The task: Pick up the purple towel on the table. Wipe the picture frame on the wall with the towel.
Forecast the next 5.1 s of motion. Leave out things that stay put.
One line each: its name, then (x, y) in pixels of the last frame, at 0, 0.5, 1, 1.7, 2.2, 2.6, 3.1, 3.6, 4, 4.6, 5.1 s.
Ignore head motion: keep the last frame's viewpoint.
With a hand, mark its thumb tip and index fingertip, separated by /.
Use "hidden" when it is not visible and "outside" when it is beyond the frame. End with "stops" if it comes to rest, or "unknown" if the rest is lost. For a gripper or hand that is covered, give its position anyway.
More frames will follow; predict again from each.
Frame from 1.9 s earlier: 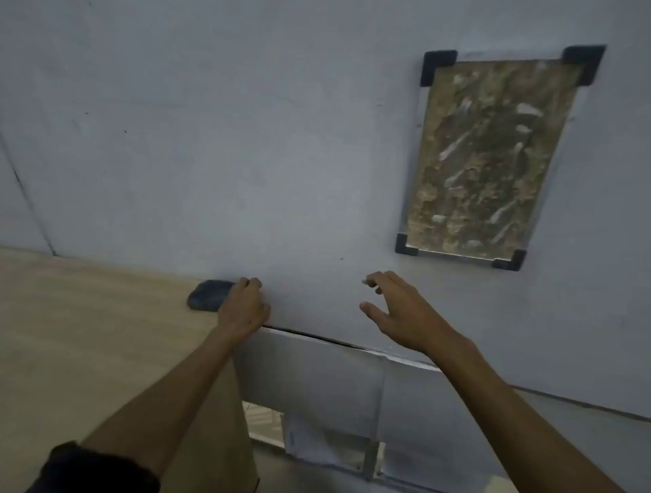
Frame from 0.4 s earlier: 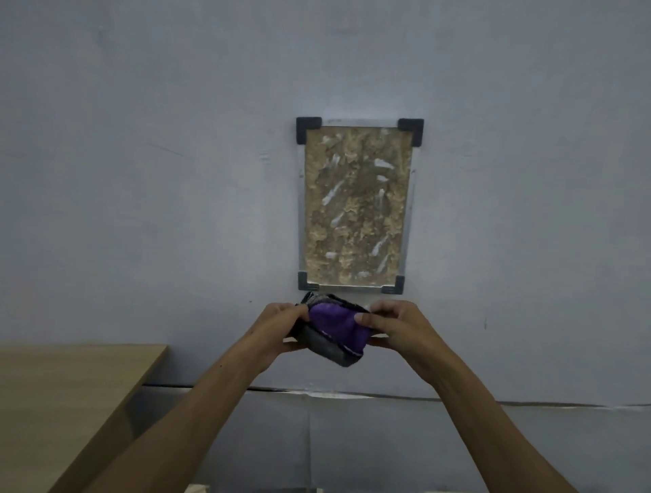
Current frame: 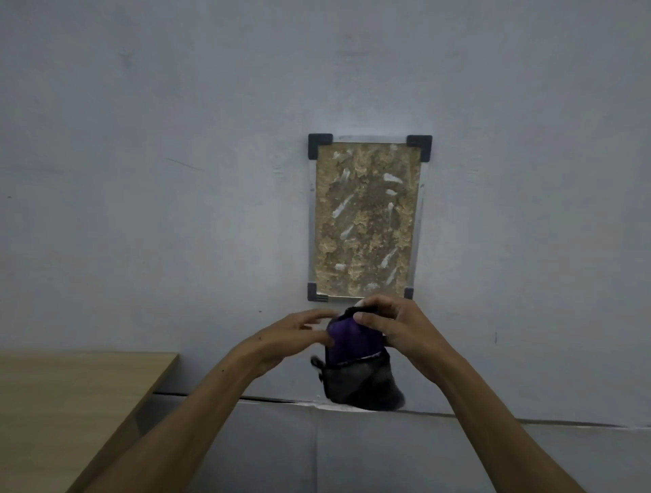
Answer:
purple and gray towel: (358, 362) (341, 358) (359, 361) (359, 359) (387, 296) (457, 270) (424, 253) (408, 252) (419, 268) (412, 268) (410, 280)
left hand: (336, 338)/(344, 315) (364, 297)/(359, 302) (367, 303)/(356, 308) (366, 256)/(365, 257) (367, 228)/(373, 230) (348, 144)/(353, 123) (355, 150)/(357, 131) (355, 148)/(356, 127) (351, 150)/(358, 126) stops
right hand: (357, 314)/(352, 308) (375, 291)/(388, 296) (379, 290)/(374, 298) (378, 257)/(370, 262) (412, 209)/(402, 210) (409, 152)/(416, 138) (402, 145)/(404, 143) (396, 149)/(400, 147) (385, 173)/(388, 170) (397, 164)/(398, 161) (388, 179)/(392, 178)

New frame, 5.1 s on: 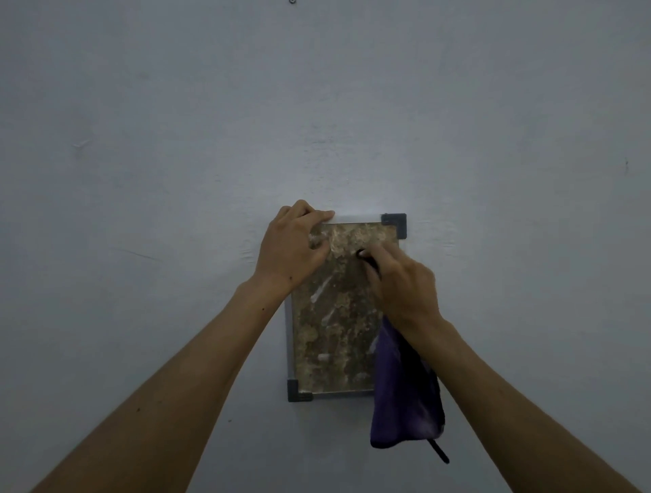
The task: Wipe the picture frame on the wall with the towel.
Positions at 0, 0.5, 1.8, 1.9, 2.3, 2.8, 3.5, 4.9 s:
purple and gray towel: (404, 371) (417, 380) (428, 382) (432, 370) (430, 361) (449, 350) (429, 336) (418, 361)
right hand: (365, 258)/(369, 256) (364, 268)/(368, 264) (371, 279)/(373, 273) (380, 266)/(382, 261) (390, 249)/(395, 248) (391, 232)/(394, 232) (383, 231)/(381, 224) (368, 270)/(368, 260)

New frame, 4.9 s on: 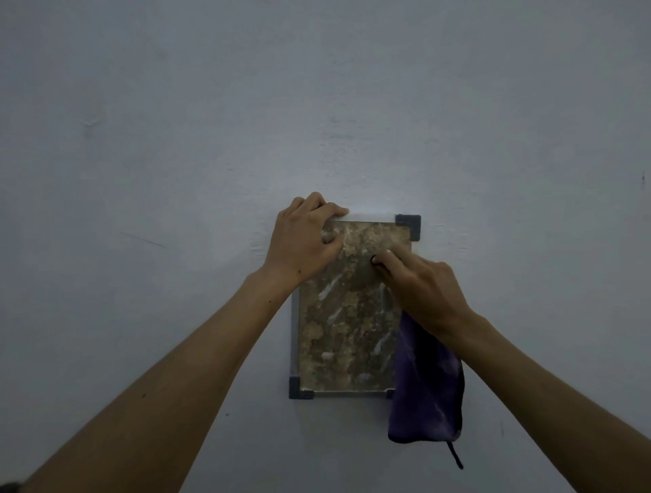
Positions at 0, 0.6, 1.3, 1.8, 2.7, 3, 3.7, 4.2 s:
purple and gray towel: (427, 366) (420, 375) (430, 422) outside (413, 487) (409, 476) outside (429, 491)
left hand: (341, 231)/(344, 208) (341, 234)/(342, 211) (342, 245)/(339, 211) (355, 264)/(338, 210) stops
right hand: (381, 271)/(381, 261) (385, 273)/(387, 265) (410, 301)/(412, 297) (387, 404)/(384, 405) (392, 372)/(390, 379) (382, 360)/(379, 364) (378, 377)/(380, 387) (403, 371)/(403, 377)

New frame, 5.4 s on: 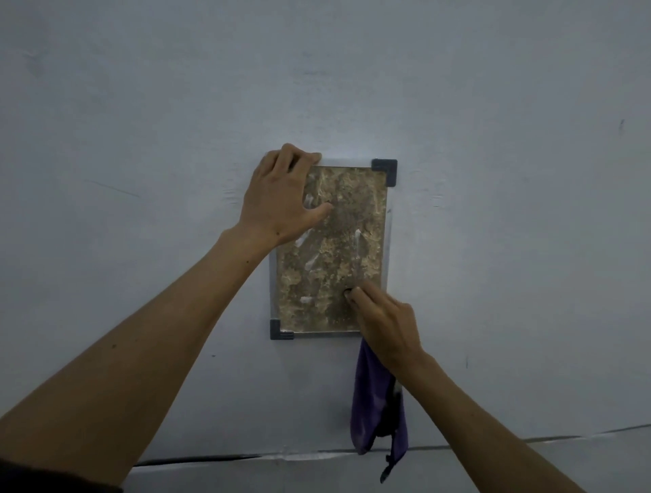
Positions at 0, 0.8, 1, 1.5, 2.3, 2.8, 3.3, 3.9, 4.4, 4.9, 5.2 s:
purple and gray towel: (374, 388) (378, 363) (384, 360) (372, 369) (366, 387) (386, 363) (378, 361) (382, 361) (365, 363) (377, 351) (377, 349)
right hand: (356, 297)/(356, 302) (362, 270)/(362, 272) (358, 282)/(352, 279) (355, 292)/(355, 288) (350, 307)/(345, 304) (373, 269)/(376, 271) (367, 268)/(371, 270) (359, 265)/(364, 264) (349, 274)/(352, 277) (355, 253)/(360, 256) (355, 251)/(359, 252)

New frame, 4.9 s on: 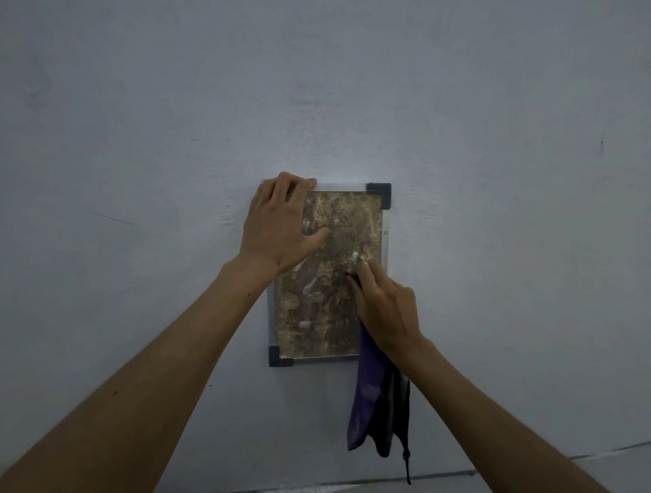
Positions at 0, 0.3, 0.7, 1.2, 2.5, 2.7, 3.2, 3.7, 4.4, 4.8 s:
purple and gray towel: (378, 376) (378, 373) (378, 371) (388, 364) (396, 348) (388, 330) (405, 349) (385, 342) (396, 357) (377, 360)
right hand: (353, 275)/(358, 278) (353, 274)/(357, 275) (354, 279)/(355, 278) (360, 268)/(360, 265) (367, 248)/(371, 248) (371, 228)/(377, 228) (373, 244)/(379, 246) (361, 238)/(367, 239) (358, 265)/(361, 259) (355, 259)/(359, 256)

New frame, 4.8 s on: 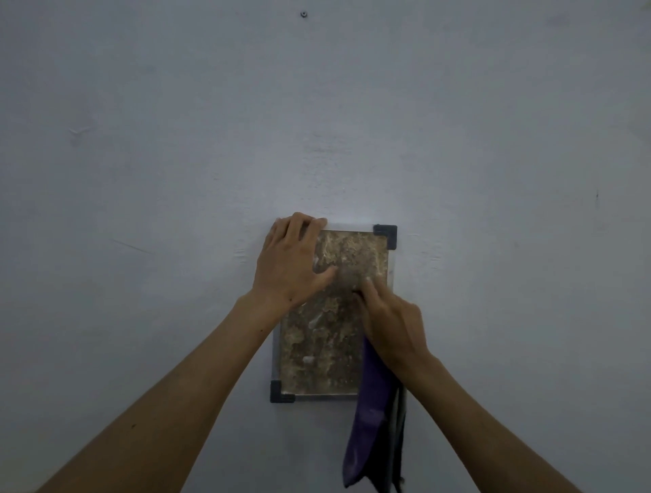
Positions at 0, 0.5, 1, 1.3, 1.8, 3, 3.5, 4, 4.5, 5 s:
purple and gray towel: (379, 401) (380, 412) (390, 422) (390, 435) (384, 467) (371, 470) (379, 404) (372, 409) (364, 395) (372, 434)
left hand: (336, 267)/(321, 223) (336, 267)/(321, 223) (335, 267)/(320, 223) (335, 267)/(320, 223) (335, 268)/(320, 224) (334, 267)/(320, 224) (334, 266)/(320, 223) (333, 267)/(320, 223) (333, 267)/(320, 221) (339, 282)/(321, 233)
right hand: (360, 296)/(364, 294) (357, 315)/(358, 310) (362, 321)/(366, 319) (367, 335)/(366, 333) (359, 383)/(350, 373) (342, 391)/(337, 383) (350, 311)/(354, 312) (347, 328)/(344, 319) (345, 302)/(351, 304) (353, 326)/(358, 326)

